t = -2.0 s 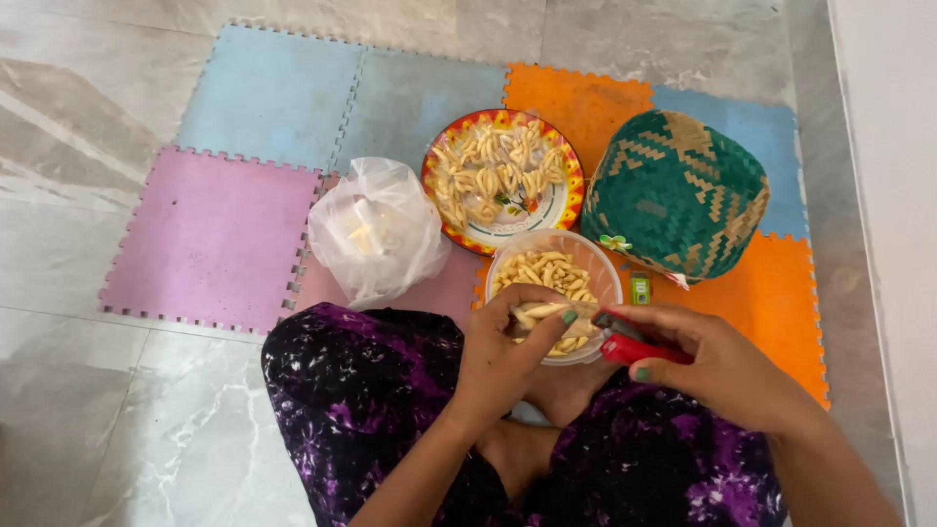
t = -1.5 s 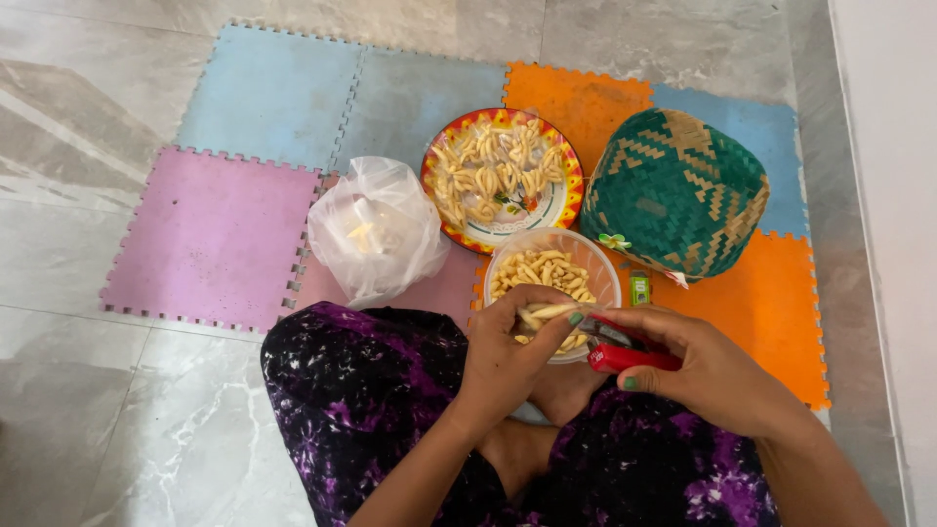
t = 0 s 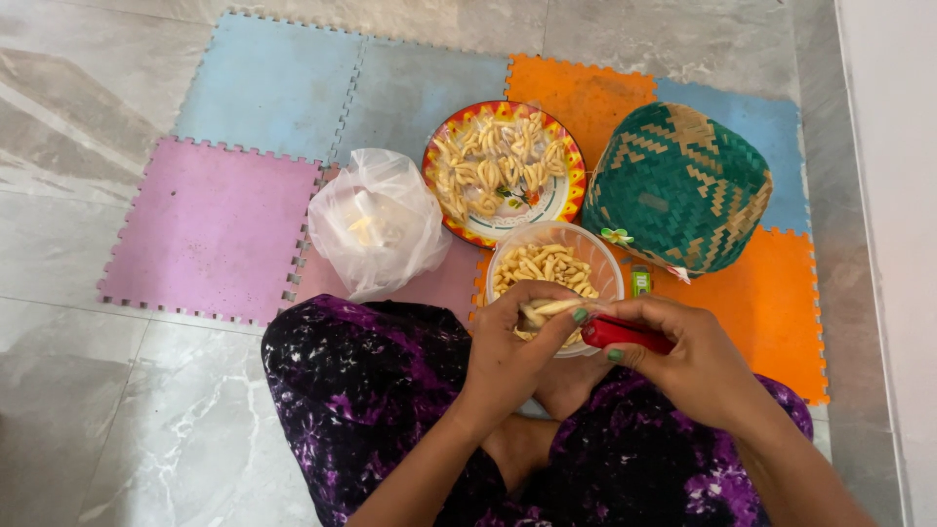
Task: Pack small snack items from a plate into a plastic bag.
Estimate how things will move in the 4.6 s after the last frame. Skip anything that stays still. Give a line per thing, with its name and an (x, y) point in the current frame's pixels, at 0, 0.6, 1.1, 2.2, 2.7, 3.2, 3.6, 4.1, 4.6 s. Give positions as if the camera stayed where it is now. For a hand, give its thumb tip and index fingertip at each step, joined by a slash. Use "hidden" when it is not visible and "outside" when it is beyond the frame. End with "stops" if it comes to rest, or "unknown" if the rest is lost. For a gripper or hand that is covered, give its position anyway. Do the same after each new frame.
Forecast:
red stapler: (622, 334) (675, 279) hidden hidden (604, 273) stops
small clear snack-filled packet: (556, 312) (526, 278) (509, 278) (458, 193) hidden hidden hidden hidden hidden
left hand: (571, 312)/(572, 300) (524, 275)/(520, 266) (496, 264)/(489, 277) (463, 192)/(463, 197) (503, 191)/(495, 184) (501, 182)/(488, 171) (396, 182)/(397, 181) (383, 239)/(365, 226) (394, 234)/(367, 209)
right hand: (609, 349)/(590, 311) (652, 293)/(673, 250) (587, 283)/(602, 263) (633, 265)/(634, 256) (537, 315)/(530, 303) (537, 317)/(530, 301) (534, 327)/(527, 315) (522, 333)/(514, 321) (524, 329)/(516, 319)

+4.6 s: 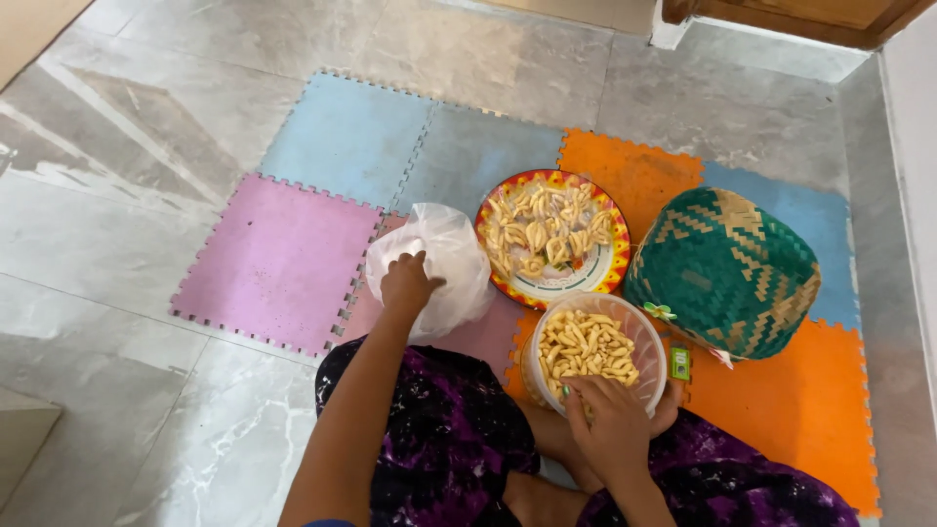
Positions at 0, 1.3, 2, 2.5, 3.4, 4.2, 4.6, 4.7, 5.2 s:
small clear plastic bag: hidden hidden (572, 312) (621, 387) (621, 365) (634, 387) (632, 387) (629, 379) (625, 354)
left hand: (445, 280)/(423, 254) (412, 277)/(398, 283) (559, 315)/(558, 327) (603, 391)/(589, 393) (608, 375)/(599, 384) (640, 401)/(615, 399) (638, 400)/(617, 399) (626, 389)/(627, 384) (642, 375)/(623, 403)
right hand: (571, 391)/(563, 380) (562, 390)/(557, 384) (588, 375)/(578, 360) (650, 383)/(637, 377) (668, 403)/(695, 368) (672, 405)/(684, 382) (664, 403)/(664, 387) (664, 400)/(661, 396) (672, 394)/(642, 387)

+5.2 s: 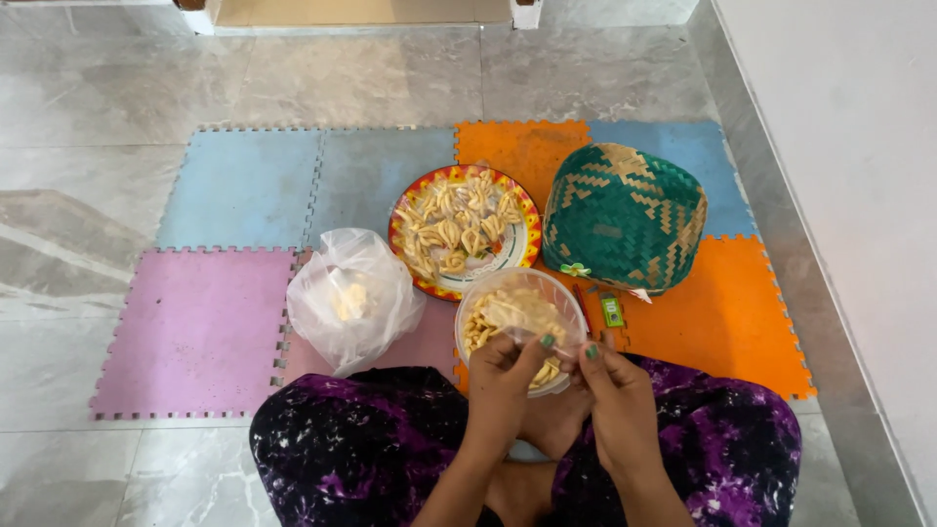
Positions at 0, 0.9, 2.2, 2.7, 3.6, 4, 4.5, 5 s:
small clear plastic bag: (533, 322) (538, 333) (559, 343) (569, 337) (571, 358) (565, 365) (574, 363) (582, 355)
left hand: (550, 338)/(537, 369) (560, 345)/(567, 351) (539, 327)/(555, 298) (574, 370)/(552, 292) (559, 373)/(562, 295) (555, 375)/(554, 294) (549, 356)/(570, 343) (569, 408)/(571, 315)
right hand: (585, 346)/(561, 348) (561, 363)/(543, 342) (567, 374)/(547, 355) (621, 342)/(564, 335) (554, 382)/(577, 327) (567, 380)/(549, 342) (601, 374)/(600, 324) (604, 361)/(587, 361)

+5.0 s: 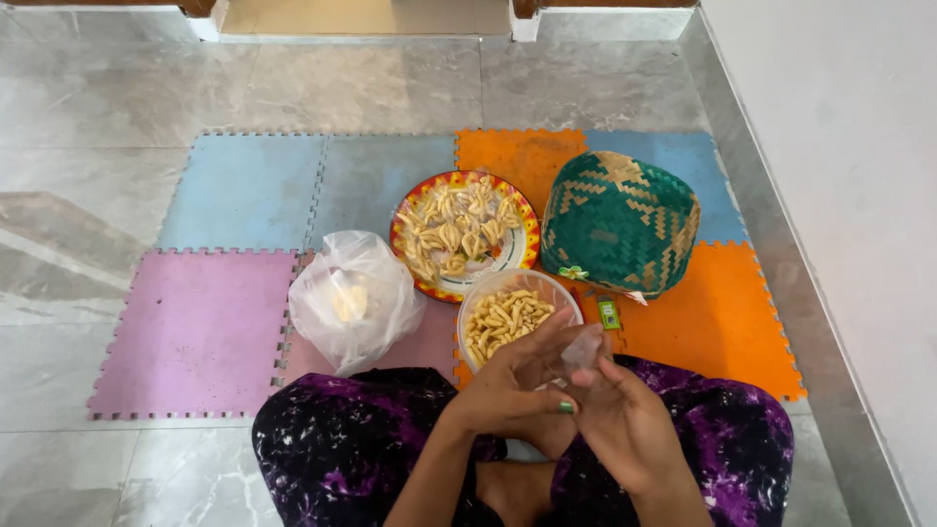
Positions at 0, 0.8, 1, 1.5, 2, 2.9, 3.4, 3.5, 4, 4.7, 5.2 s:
small clear plastic bag: (580, 353) (561, 364) (552, 365) (537, 365) (530, 363) (472, 326) (451, 321) (451, 323) (462, 328) (474, 327) (493, 325)
yellow snack stick: hidden hidden hidden hidden hidden hidden hidden hidden hidden (566, 316) (540, 325)
left hand: (568, 403)/(570, 313) (538, 366)/(541, 309) (537, 364)/(541, 314) (517, 360)/(538, 336) (505, 345)/(510, 322) (444, 323)/(446, 307) (421, 318)/(424, 302) (421, 319)/(425, 305) (432, 324)/(436, 310) (440, 323)/(442, 309) (465, 320)/(459, 304)
right hand: (601, 360)/(585, 359) (536, 389)/(541, 342) (551, 374)/(537, 338) (542, 372)/(552, 321) (532, 379)/(506, 340) (559, 357)/(566, 309) (535, 309)/(526, 297) (529, 317)/(513, 301) (525, 301)/(519, 298) (591, 320)/(575, 303) (566, 335)/(557, 318)

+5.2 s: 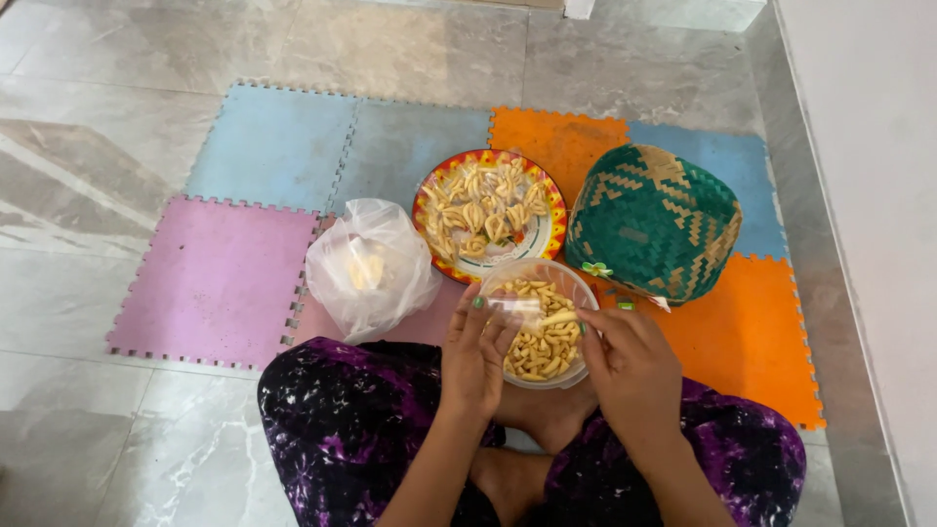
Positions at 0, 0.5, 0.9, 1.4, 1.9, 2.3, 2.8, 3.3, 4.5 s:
small clear plastic bag: (509, 310) (536, 318) (541, 323) (543, 331) (482, 316) (464, 314) (461, 315) (463, 317) (493, 320)
yellow snack stick: (559, 318) (547, 331) (552, 325) (529, 328) (468, 314) (449, 313) (446, 315) (450, 317) (477, 319)
left hand: (482, 302)/(478, 285) (506, 316)/(502, 298) (512, 319)/(508, 299) (516, 323)/(513, 304) (449, 311)/(450, 296) (429, 307)/(435, 292) (426, 308)/(432, 294) (429, 312)/(435, 295) (458, 311)/(459, 296)
right hand: (585, 331)/(578, 312) (570, 346)/(570, 336) (571, 355)/(567, 340) (564, 388)/(534, 336) (588, 349)/(573, 318) (556, 322)/(539, 310) (530, 297)/(520, 290) (526, 310)/(528, 309) (580, 346)/(577, 335)

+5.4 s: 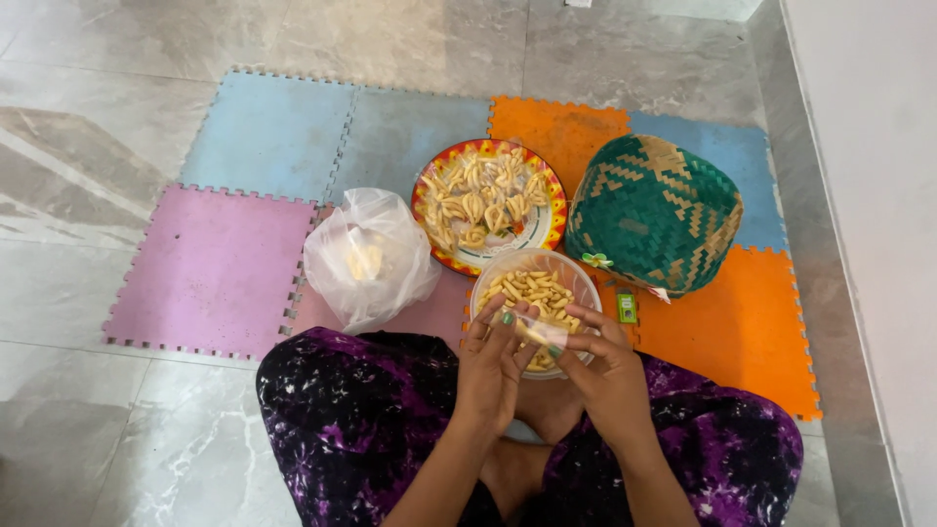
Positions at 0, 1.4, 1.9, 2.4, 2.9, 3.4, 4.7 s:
small clear plastic bag: (539, 331) (537, 337) (531, 335) (530, 340) (533, 342) (533, 339) (465, 315)
yellow snack stick: (537, 335) (528, 331) (522, 331) (521, 331) (523, 332) (524, 332) (453, 310)
left hand: (507, 314)/(503, 298) (513, 323)/(506, 304) (502, 321)/(501, 298) (502, 320)/(504, 301) (505, 320)/(505, 301) (504, 321)/(503, 301) (430, 303)/(435, 287)
right hand: (558, 350)/(553, 344) (539, 369)/(519, 340) (532, 366)/(525, 326) (539, 369)/(520, 342) (557, 366)/(523, 336) (545, 367)/(524, 327) (574, 337)/(567, 316)

